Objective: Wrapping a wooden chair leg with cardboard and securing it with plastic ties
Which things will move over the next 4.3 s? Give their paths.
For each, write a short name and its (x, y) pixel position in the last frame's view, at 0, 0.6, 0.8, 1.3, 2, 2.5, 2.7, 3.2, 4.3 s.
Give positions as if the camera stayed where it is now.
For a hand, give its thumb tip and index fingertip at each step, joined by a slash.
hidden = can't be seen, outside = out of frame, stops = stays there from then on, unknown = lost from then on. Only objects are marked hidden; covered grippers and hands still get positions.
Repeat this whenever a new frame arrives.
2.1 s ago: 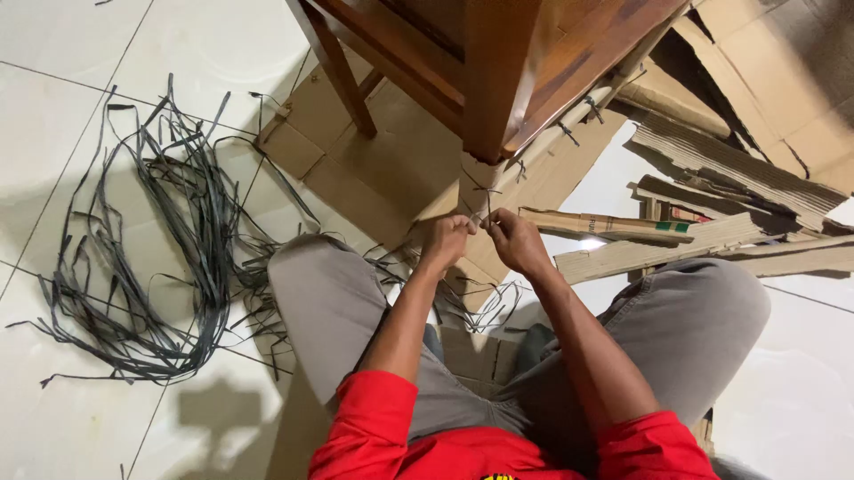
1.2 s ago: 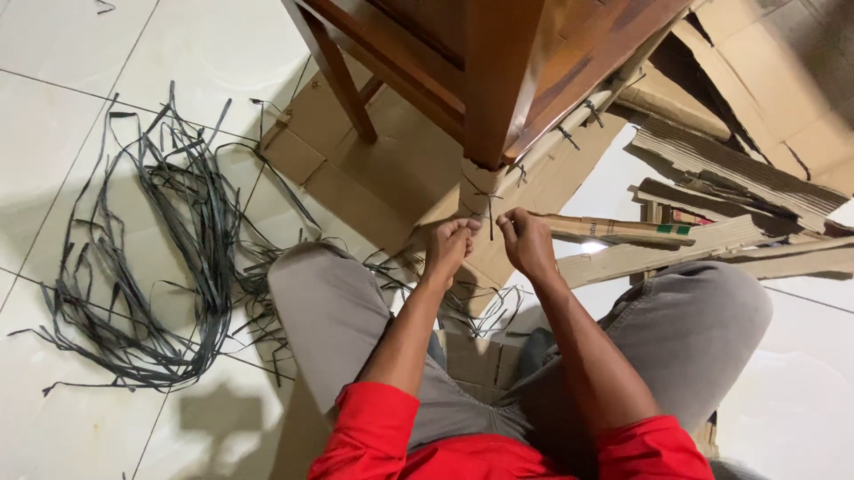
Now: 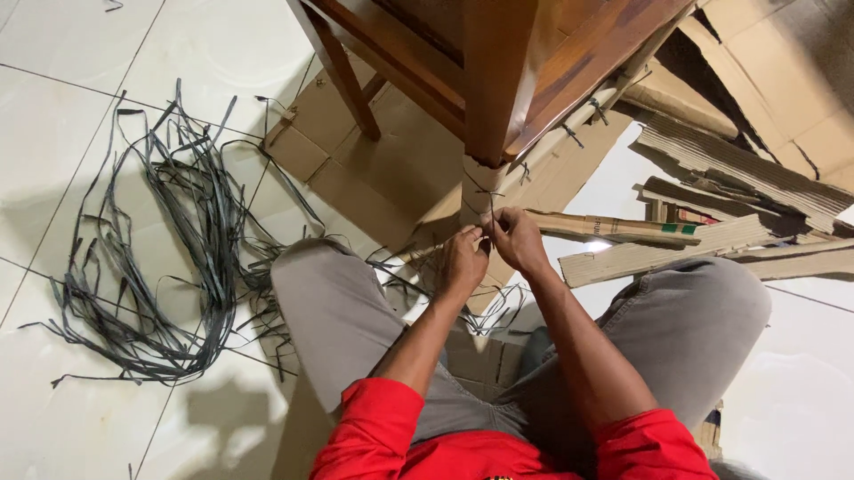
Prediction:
black plastic tie: (488, 229) (483, 225) (482, 224) (477, 216) (475, 215) (479, 216) (478, 216) (477, 219) (484, 214)
left hand: (485, 243)/(489, 241) (474, 237)/(480, 227) (475, 236)/(482, 232) (468, 222)/(469, 231) (473, 217)/(471, 221) (476, 219)/(476, 221) (474, 219)/(475, 225) (468, 219)/(465, 227) (463, 216)/(465, 215)

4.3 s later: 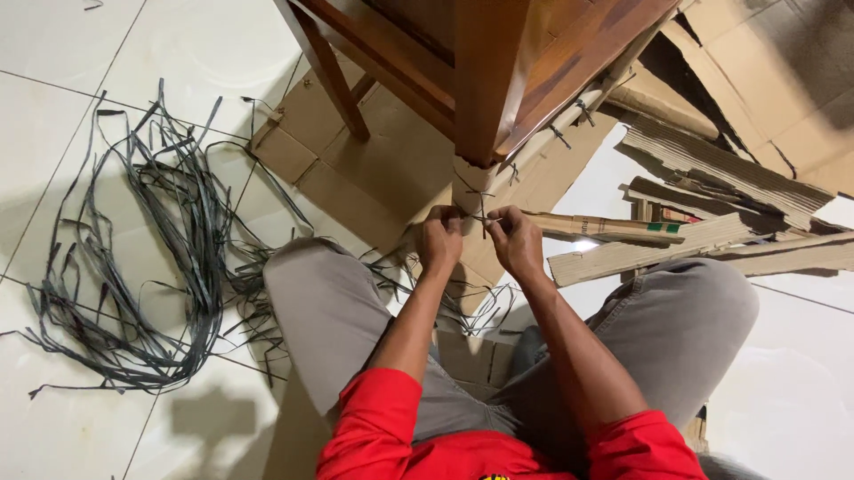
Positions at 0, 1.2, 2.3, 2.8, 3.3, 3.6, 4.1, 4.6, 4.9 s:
black plastic tie: hidden hidden (473, 270) (483, 256) (504, 257) (508, 252) (499, 269) (473, 263) (494, 258)
left hand: (454, 219)/(456, 218) (451, 217)/(449, 216) (464, 235)/(466, 235) (467, 264)/(475, 262) (455, 268)/(452, 266) (456, 267)/(450, 266) (455, 269)/(453, 270) (447, 266)/(442, 263) (448, 283)/(449, 286)
right hand: (487, 226)/(489, 219) (494, 267)/(497, 262) (475, 273)/(471, 270) (492, 261)/(492, 253) (563, 220)/(558, 211) (582, 221)/(578, 214) (517, 224)/(517, 217) (491, 262)/(494, 265) (528, 232)/(530, 237)

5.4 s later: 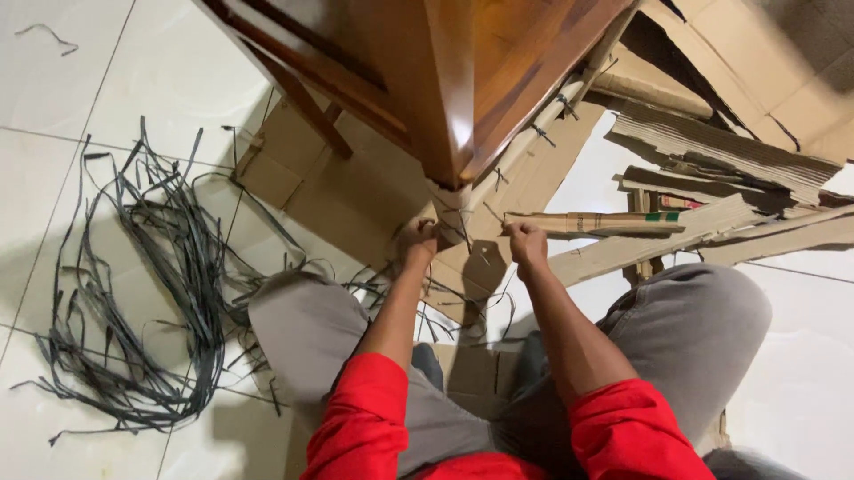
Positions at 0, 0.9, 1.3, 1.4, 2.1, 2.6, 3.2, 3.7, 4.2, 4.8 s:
black plastic tie: (474, 240) (451, 231) (443, 227) (444, 240) (457, 260) (462, 253) (465, 248) (459, 253) stops
left hand: (428, 225)/(431, 224) (424, 228)/(426, 234) (413, 247)/(411, 245) (415, 249)/(417, 250) (462, 250)/(454, 249) (460, 255)/(456, 249) (457, 259)/(458, 250) (448, 257)/(452, 255) (447, 247)/(449, 248) (447, 246)/(450, 252)
right hand: (509, 224)/(505, 230) (469, 223)/(470, 229) (478, 239)/(480, 246) (478, 248)/(479, 252) (457, 272)/(457, 271) (462, 250)/(462, 250) (463, 248)/(466, 249) (456, 256)/(464, 254) stops

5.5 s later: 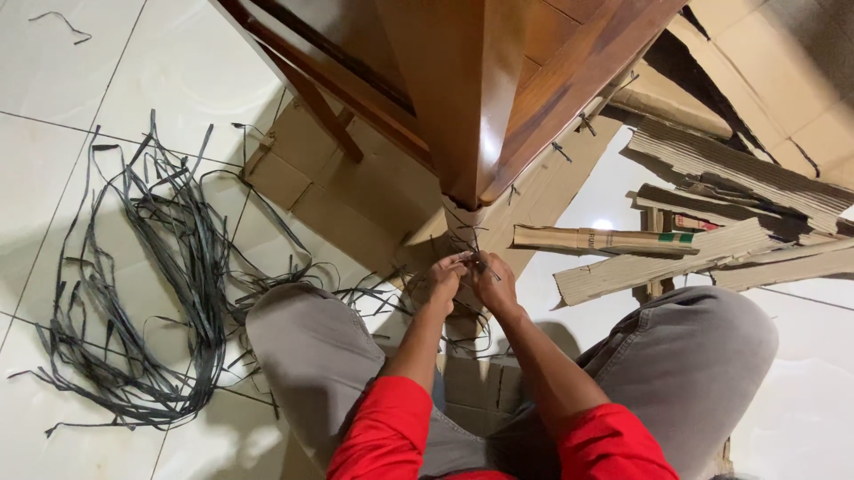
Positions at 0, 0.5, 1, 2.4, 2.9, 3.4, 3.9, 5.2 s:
left hand: (467, 268)/(470, 256) (463, 262)/(464, 261) (441, 260)/(443, 257) (451, 260)/(460, 257) (461, 268)/(468, 269) (457, 254)/(458, 262) (460, 257)/(459, 250) (458, 261)/(460, 258)
right hand: (472, 267)/(471, 263) (475, 268)/(475, 264) (487, 257)/(491, 257) (480, 260)/(477, 255) (476, 264)/(477, 270) (471, 263)/(475, 265) (471, 260)/(472, 264) (467, 258)/(471, 258)

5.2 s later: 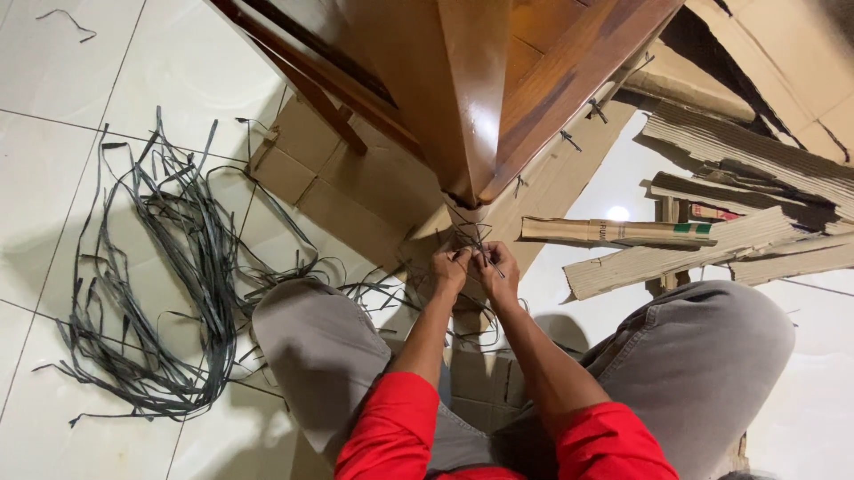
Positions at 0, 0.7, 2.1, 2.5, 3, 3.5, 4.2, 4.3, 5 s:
left hand: (464, 254)/(466, 251) (466, 255)/(469, 252) (460, 242)/(454, 238) (462, 242)/(452, 237) (466, 252)/(466, 251) (463, 254)/(462, 256) (413, 200)/(410, 201) (395, 185)/(395, 190) (235, 50)/(222, 51)
right hand: (473, 252)/(477, 252) (473, 254)/(471, 252) (488, 249)/(489, 245) (476, 263)/(478, 258) (471, 267)/(474, 267) (465, 272)/(469, 274) (498, 218)/(494, 220) (510, 206)/(507, 202) (441, 188)/(465, 126)

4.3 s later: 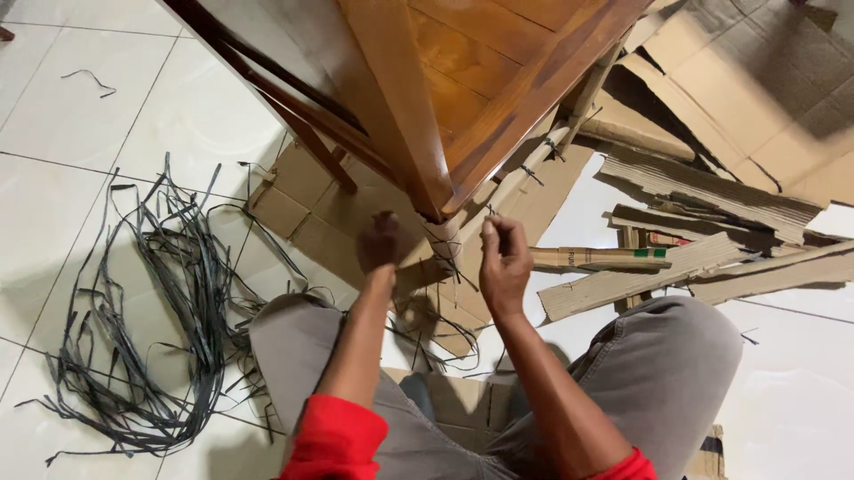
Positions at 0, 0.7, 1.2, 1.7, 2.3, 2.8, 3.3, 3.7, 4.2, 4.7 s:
left hand: (389, 213)/(389, 219) (258, 93)/(246, 94) (212, 6)/(233, 8) (224, 2)/(236, 12) (200, 35)/(211, 49) (207, 81)/(198, 94) (212, 107)/(218, 118) (245, 102)/(237, 107) (306, 140)/(290, 157) (343, 192)/(316, 192)
right hand: (488, 225)/(485, 222) (425, 202)/(446, 153) (428, 189)/(447, 146) (436, 184)/(449, 140) (450, 170)/(462, 124) (493, 106)/(504, 72) (453, 146)/(500, 91) (493, 120)/(530, 50) (526, 96)/(552, 54) (528, 249)/(553, 243)

